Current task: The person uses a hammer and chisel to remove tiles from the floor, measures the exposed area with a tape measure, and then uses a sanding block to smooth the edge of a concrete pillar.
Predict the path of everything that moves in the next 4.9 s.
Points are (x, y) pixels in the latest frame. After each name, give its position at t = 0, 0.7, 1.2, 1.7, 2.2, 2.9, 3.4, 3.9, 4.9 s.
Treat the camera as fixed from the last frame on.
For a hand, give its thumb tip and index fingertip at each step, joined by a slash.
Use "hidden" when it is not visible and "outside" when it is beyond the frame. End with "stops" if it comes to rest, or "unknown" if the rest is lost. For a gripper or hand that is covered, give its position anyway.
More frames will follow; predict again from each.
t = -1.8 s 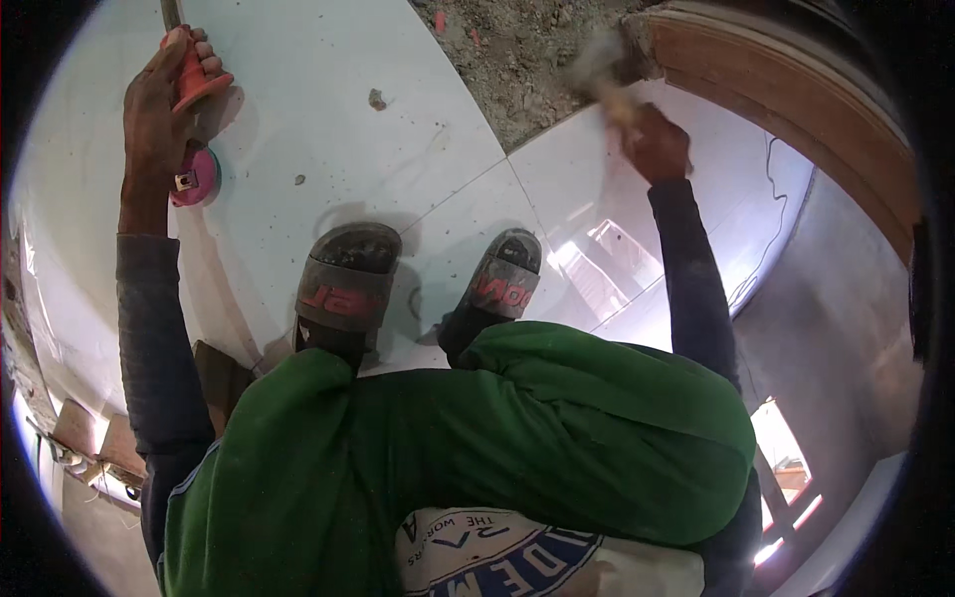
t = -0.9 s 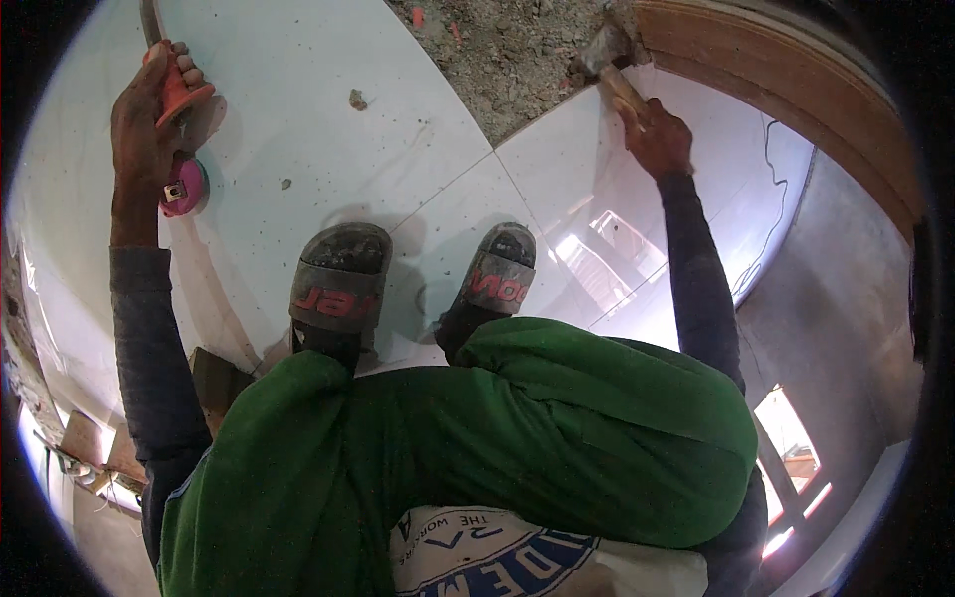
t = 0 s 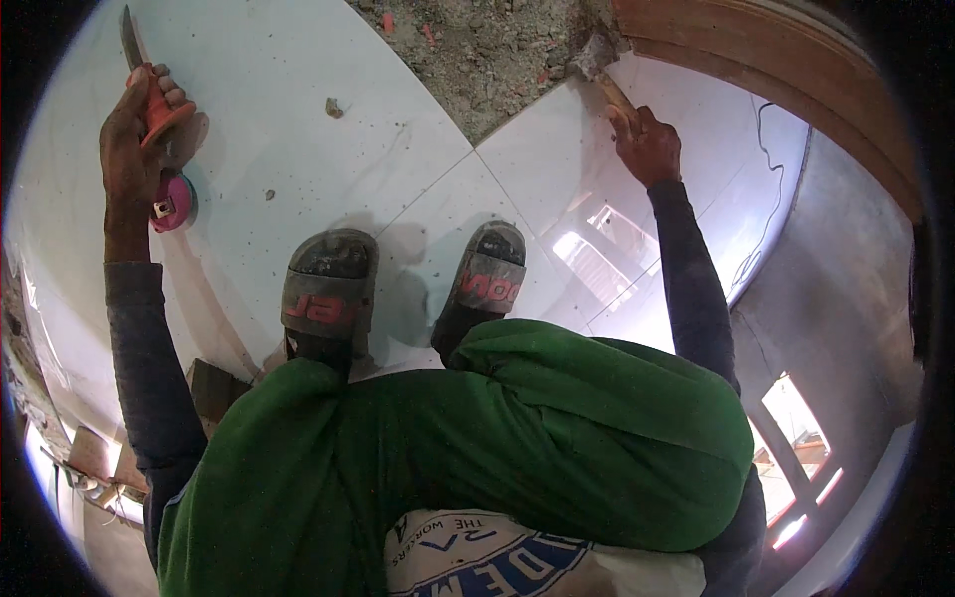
wooden-handled hatchet hammer: (604, 81) (573, 103) (587, 81) (599, 72) (599, 72) (580, 77) (588, 75) (591, 73) (510, 223)
chisel with orange grip: (152, 91) (154, 93) (157, 91) (149, 91) (154, 93) (154, 91) (151, 91) (161, 83) (394, 75)
left hand: (145, 81)/(172, 73) (144, 82)/(170, 73) (149, 78)/(174, 72) (144, 79)/(168, 73) (145, 80)/(169, 75) (150, 77)/(169, 73) (145, 79)/(165, 73) (144, 76)/(165, 71) (358, 86)/(345, 92)
right hand: (607, 122)/(629, 122) (592, 128)/(616, 128) (598, 112)/(618, 115) (604, 98)/(618, 108) (605, 101)/(619, 112) (588, 108)/(609, 110) (597, 102)/(614, 109) (596, 100)/(615, 105) (487, 250)/(503, 245)

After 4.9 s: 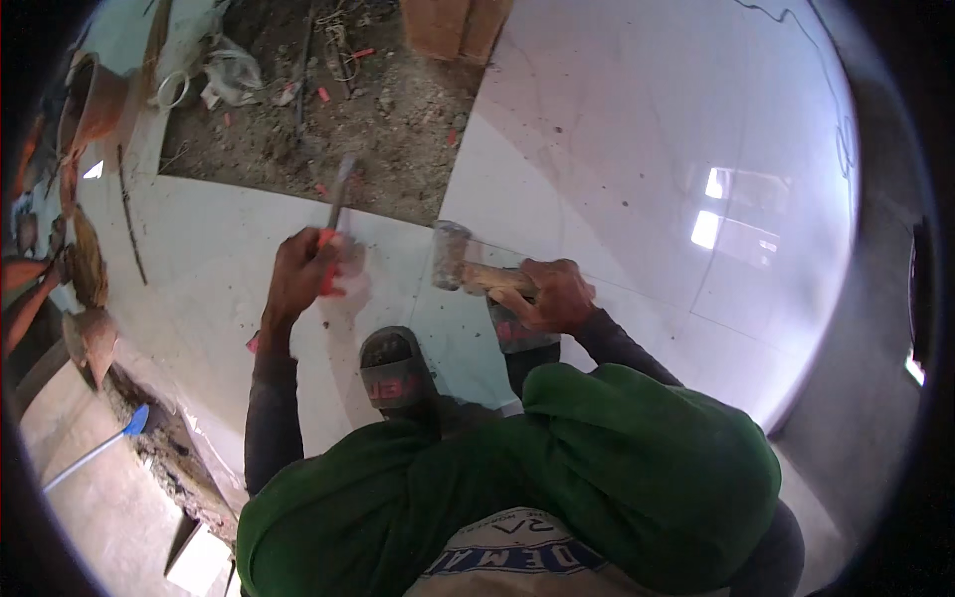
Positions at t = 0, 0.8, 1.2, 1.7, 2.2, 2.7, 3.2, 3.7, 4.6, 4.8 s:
wooden-handled hatchet hammer: (480, 275) (506, 192) (600, 171) (616, 173) stops
chisel with orange grip: (333, 228) (287, 95) stops
pink and teal tape measure: (254, 343) (254, 343) (267, 345) (336, 295) (410, 285) (318, 340) (375, 370) (403, 344) (412, 336) (412, 337)
left hand: (335, 238)/(339, 241) (226, 224)/(215, 218) (280, 330)/(250, 334) (296, 280)/(321, 272) (403, 282)/(393, 271) (332, 328)/(332, 338) (385, 324)/(389, 352) (417, 311)/(411, 318) stops
right hand: (502, 300)/(526, 287) (525, 228)/(546, 218) (602, 200)/(622, 211) (554, 215)/(566, 213) (410, 285)/(412, 297) (454, 148)/(456, 150) (465, 114)/(466, 126) (463, 104)/(469, 111) (468, 102)/(478, 115) (463, 107)/(469, 116)

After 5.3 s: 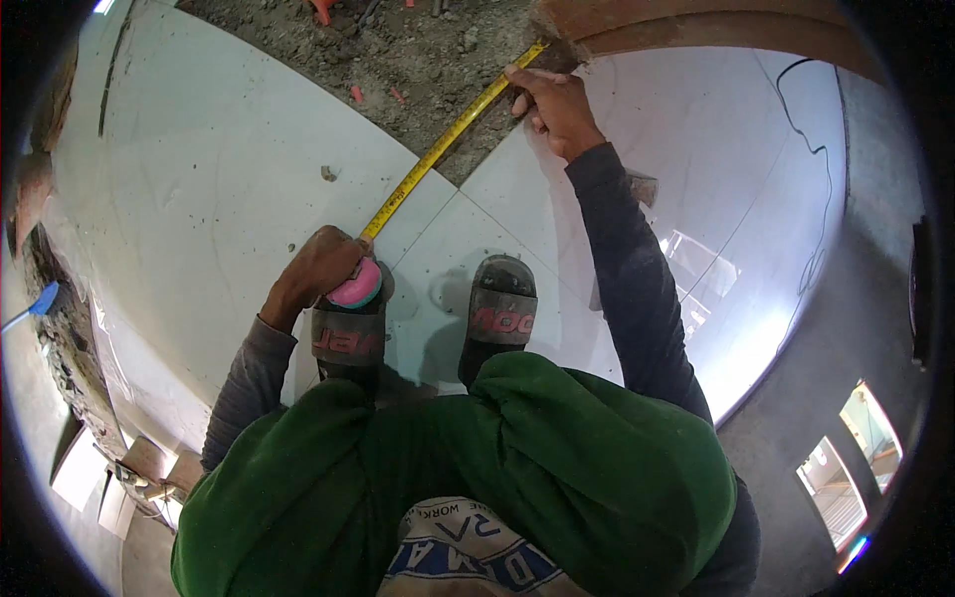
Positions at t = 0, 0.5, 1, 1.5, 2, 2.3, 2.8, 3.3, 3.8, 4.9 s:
pink and teal tape measure: (354, 282) (356, 273) (358, 276) (351, 283) (349, 275) (346, 267) (336, 267) (331, 264) (308, 261) (577, 164)
left hand: (361, 260)/(359, 258) (364, 236)/(346, 250) (360, 235)/(347, 248) (361, 237)/(350, 251) (363, 231)/(339, 247) (349, 246)/(353, 242) (350, 237)/(339, 241) (344, 231)/(332, 250) (312, 221)/(328, 212) (265, 139)/(244, 106)
right hand: (508, 71)/(508, 77) (515, 61)/(514, 65) (513, 66)/(515, 71) (508, 75)/(510, 83) (511, 74)/(509, 84) (508, 74)/(505, 79) (495, 73)/(493, 86) (488, 75)/(485, 84) (392, 197)/(400, 222) (572, 156)/(577, 144)

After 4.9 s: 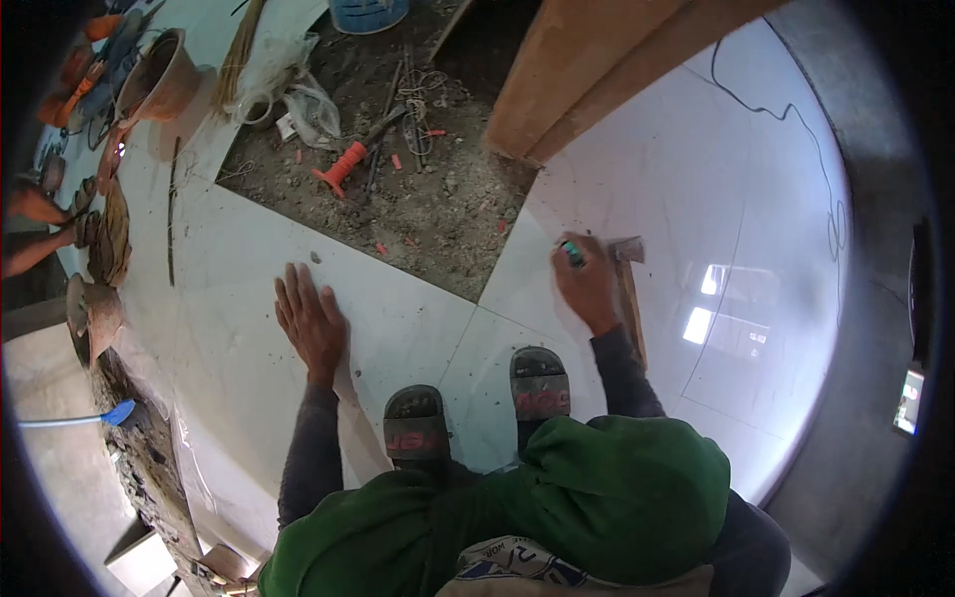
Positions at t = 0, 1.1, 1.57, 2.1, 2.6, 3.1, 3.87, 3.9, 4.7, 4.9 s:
pink and teal tape measure: (571, 254) (595, 218) (595, 218) (595, 218) (595, 218) (595, 218) (595, 218) (595, 218) hidden hidden
left hand: (324, 288)/(303, 264) (367, 311)/(342, 285) (247, 351)/(226, 362) (297, 331)/(266, 323) (243, 423)/(230, 439) (243, 424)/(231, 439) (249, 422)/(237, 442) (254, 422)/(243, 444) (279, 431)/(277, 463) (285, 436)/(279, 464)
right hand: (562, 250)/(566, 237) (505, 309)/(509, 276) (562, 294)/(573, 265) (574, 248)/(570, 229) (311, 247)/(327, 239) (293, 334)/(306, 331) (310, 354)/(329, 349) (308, 354)/(328, 349) (296, 322)/(315, 310) (275, 314)/(290, 307)

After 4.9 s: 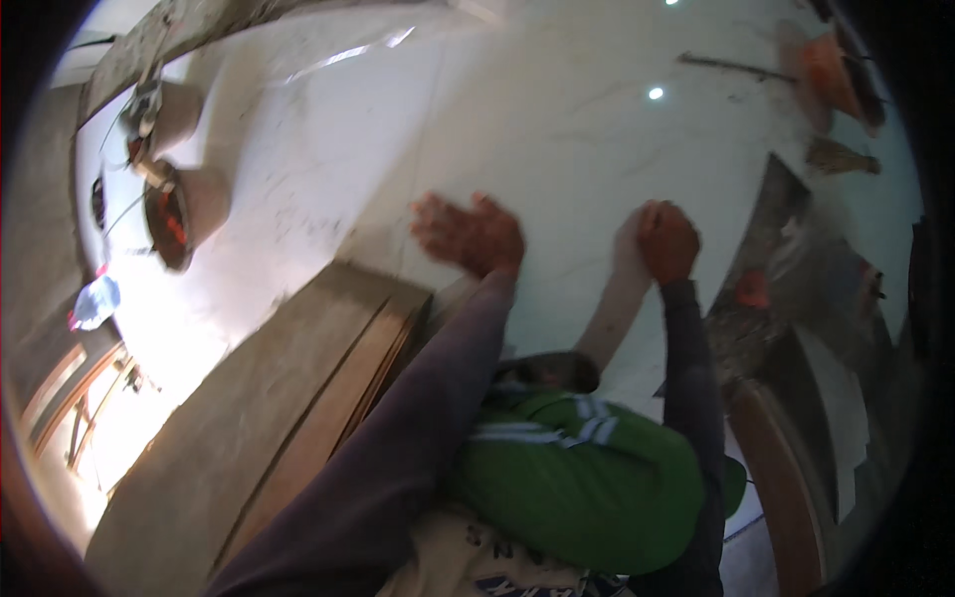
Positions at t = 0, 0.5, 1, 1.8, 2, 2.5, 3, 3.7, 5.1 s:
green sanding block: hidden outside outside hidden hidden hidden hidden (493, 208) (356, 268)
left hand: (482, 197)/(433, 194) (483, 201)/(437, 195) (485, 204)/(438, 195) (497, 205)/(449, 193) (480, 209)/(434, 204) (496, 201)/(443, 194) (498, 202)/(445, 193) (529, 236)/(491, 225) (538, 245)/(502, 235)
right hand: (656, 205)/(659, 219) (654, 166)/(657, 178) outside unknown

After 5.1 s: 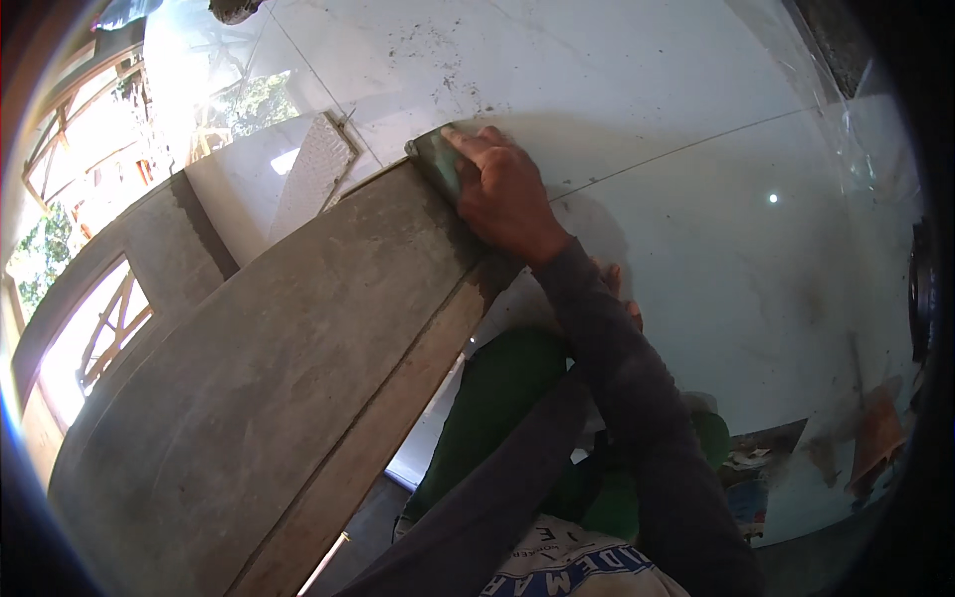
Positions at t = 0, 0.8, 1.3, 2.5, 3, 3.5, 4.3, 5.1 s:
green sanding block: (443, 164) (443, 169) (461, 206) (479, 229) (501, 280) (487, 228) (503, 214) (565, 222)
left hand: (632, 308)/(614, 270) (635, 301)/(608, 261) (634, 303)/(606, 264) (631, 302)/(600, 268) (621, 298)/(588, 267) (620, 302)/(586, 271) (626, 300)/(602, 268) (629, 294)/(602, 260)
right hand: (472, 171)/(460, 145) (480, 173)/(460, 151) (492, 204)/(472, 183) (500, 212)/(481, 190) (507, 231)/(486, 211) (497, 205)/(478, 187) (508, 184)/(493, 167) (578, 201)/(558, 171)

